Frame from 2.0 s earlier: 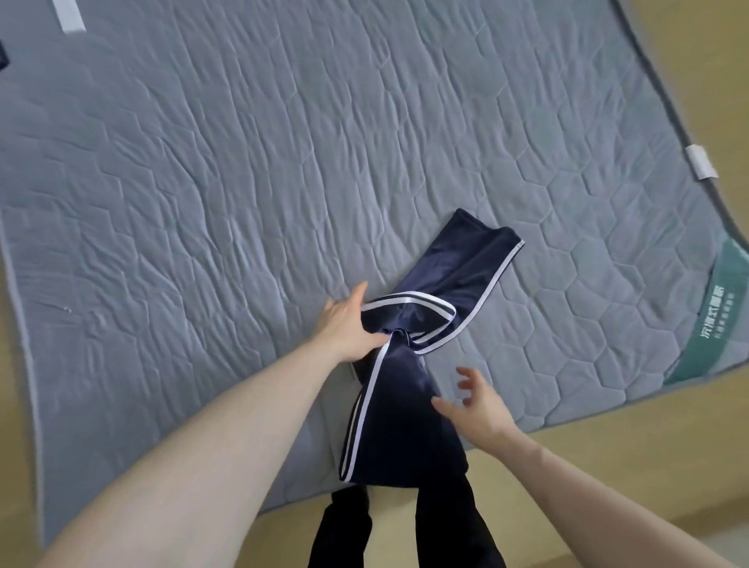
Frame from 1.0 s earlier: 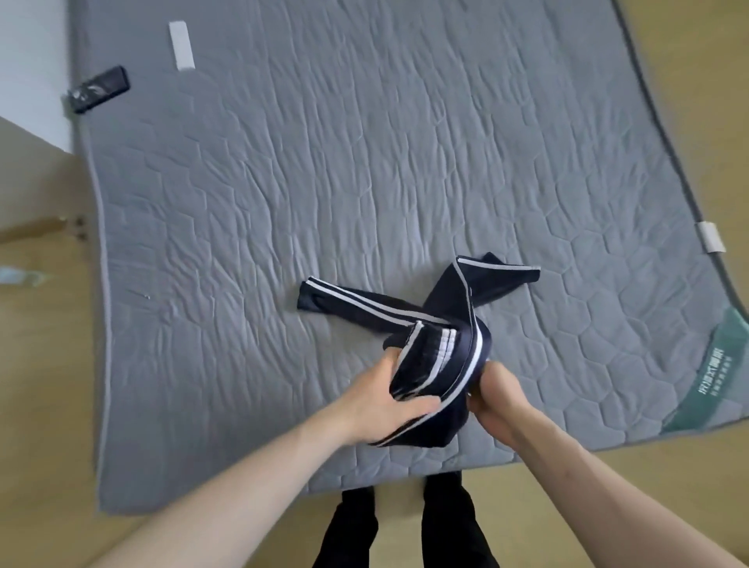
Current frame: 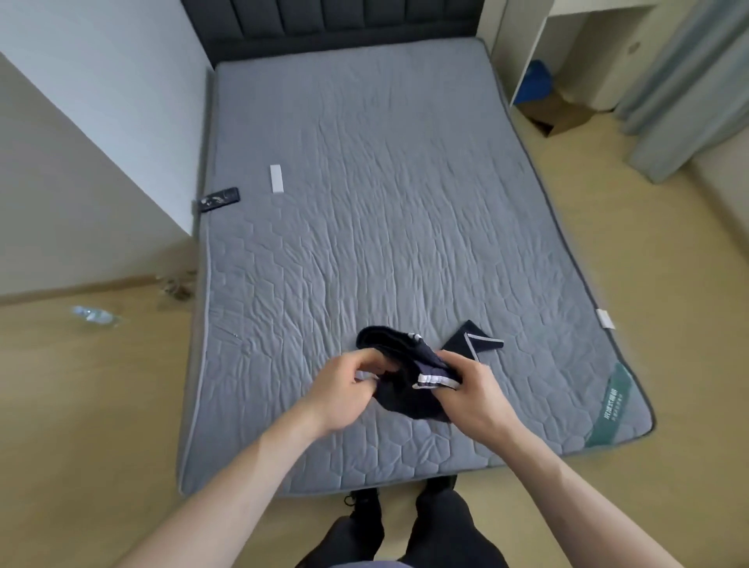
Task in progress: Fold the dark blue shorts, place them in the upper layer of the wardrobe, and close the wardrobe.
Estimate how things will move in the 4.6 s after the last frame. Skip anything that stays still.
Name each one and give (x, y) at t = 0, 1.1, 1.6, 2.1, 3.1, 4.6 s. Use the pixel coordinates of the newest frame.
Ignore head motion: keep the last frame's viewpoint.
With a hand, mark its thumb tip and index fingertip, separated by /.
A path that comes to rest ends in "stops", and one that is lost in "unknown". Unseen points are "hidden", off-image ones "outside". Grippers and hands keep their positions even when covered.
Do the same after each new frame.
dark blue pants with white stripes: (407, 375) (438, 384) (505, 369) (521, 131) (415, 271) (420, 347)
left hand: (376, 382)/(404, 364) (364, 336)/(431, 236) (445, 299)/(467, 251) outside (363, 316)/(366, 318) (456, 455)/(466, 459)
right hand: (434, 382)/(421, 375) (490, 290)/(480, 305) (541, 248)/(524, 262) outside (489, 323)/(475, 321) (464, 396)/(457, 389)

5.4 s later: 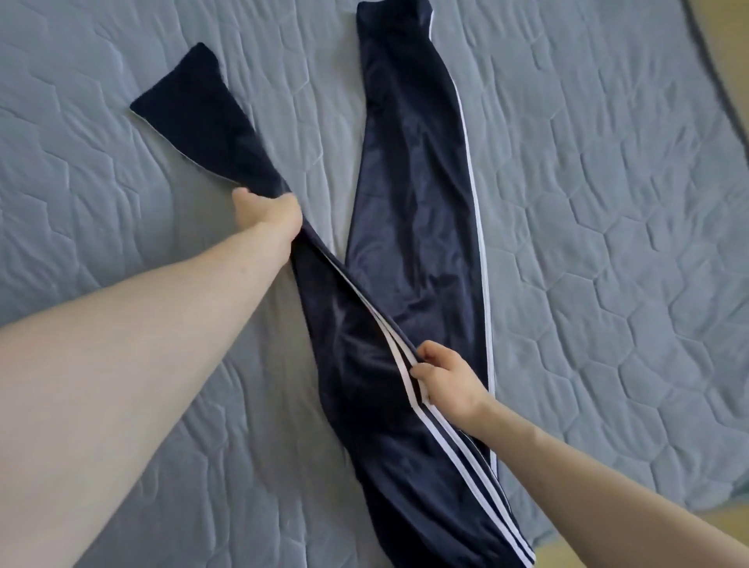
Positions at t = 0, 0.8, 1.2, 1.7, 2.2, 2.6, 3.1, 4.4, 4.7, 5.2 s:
dark blue pants with white stripes: (392, 322) (407, 265) (406, 241) (406, 234) (408, 274) (419, 276) (421, 300) (418, 212) (416, 210) (415, 439)
left hand: (287, 199)/(258, 190) (315, 235)/(247, 195) (316, 236)/(247, 181) (315, 236)/(246, 177) (307, 239)/(251, 199) (320, 385)/(291, 349) (437, 563)/(400, 514) (376, 309)/(326, 301) (366, 317)/(338, 313) outside
right hand: (419, 373)/(419, 377) (442, 240)/(454, 201) (368, 173)/(352, 150) (438, 82)/(465, 48) (446, 336)/(466, 333) (502, 372)/(506, 400) (467, 522)/(478, 511) (467, 303)/(517, 291) (464, 330)/(471, 328) outside

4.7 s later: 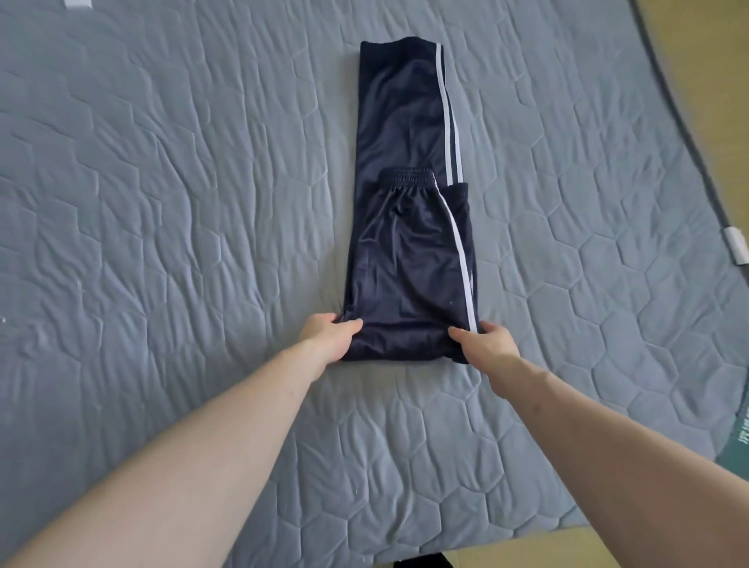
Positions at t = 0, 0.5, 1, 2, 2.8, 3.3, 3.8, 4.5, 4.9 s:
dark blue pants with white stripes: (410, 223) (403, 423) (401, 348) (442, 394) (458, 483) hidden hidden hidden hidden
left hand: (362, 317)/(337, 314) outside (311, 289)/(327, 331) (428, 445)/(419, 434) (380, 482)/(367, 498) unknown
right hand: (450, 331)/(457, 330) outside (501, 291)/(498, 334) (497, 408)/(523, 405) (551, 458)/(566, 424) unknown

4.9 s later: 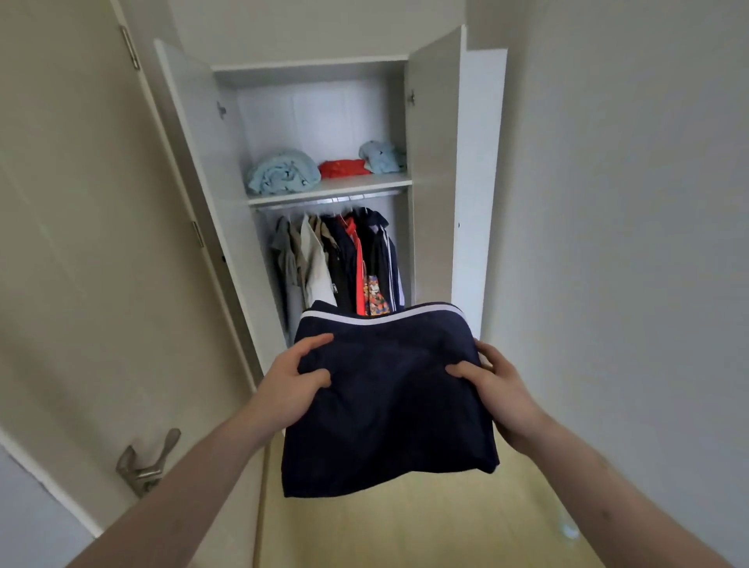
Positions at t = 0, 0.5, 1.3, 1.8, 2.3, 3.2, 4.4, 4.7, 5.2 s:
dark blue pants with white stripes: (389, 396) (356, 255) (366, 175) (360, 162) (350, 161) (346, 170) stops
white wardrobe door: (222, 228) (222, 228) (222, 228) (222, 228) (222, 228) (222, 228) (222, 228) (222, 228) (244, 185)
left hand: (325, 380)/(336, 337) (318, 246)/(323, 222) (341, 169)/(339, 157) (338, 156)/(338, 146) (332, 154)/(328, 146) (346, 182)/(343, 177) (317, 216)/(303, 199) (255, 229)/(228, 210) (229, 215)/(223, 211)
right hand: (448, 368)/(459, 340) (396, 241)/(408, 228) (389, 164)/(393, 157) (380, 152)/(385, 149) (368, 150)/(375, 148) (358, 180)/(360, 171) (347, 192)/(346, 178) (332, 203)/(326, 185) (328, 205)/(326, 188)

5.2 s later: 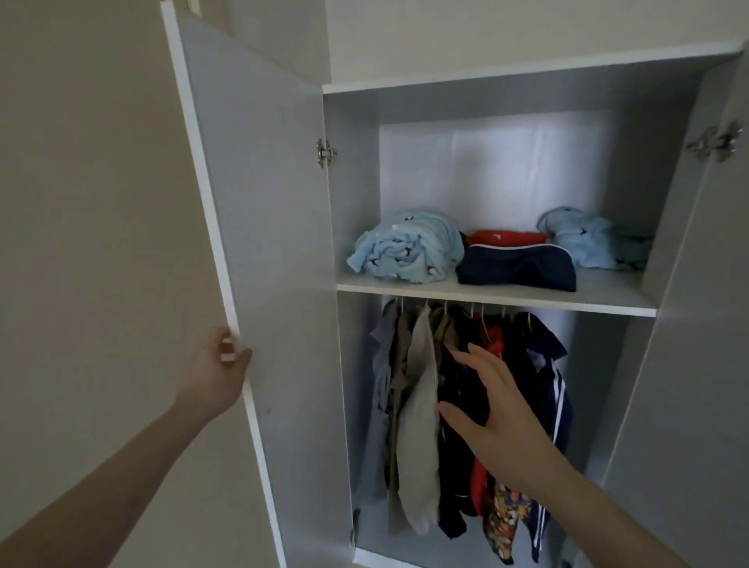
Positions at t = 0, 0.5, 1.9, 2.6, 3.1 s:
white wardrobe door: (279, 305) (341, 289) (404, 287) (424, 289) (424, 289)
white wardrobe door: (696, 386) (696, 386) (709, 312) (609, 287) (605, 287)
left hand: (247, 350)/(237, 341) (373, 358)/(351, 320) (452, 339)/(449, 287) (435, 343)/(434, 290) (417, 342)/(416, 294)
right hand: (442, 406)/(449, 354) (620, 440)/(644, 382) (638, 379)/(668, 320) (510, 348)/(520, 295) (507, 340)/(512, 288)

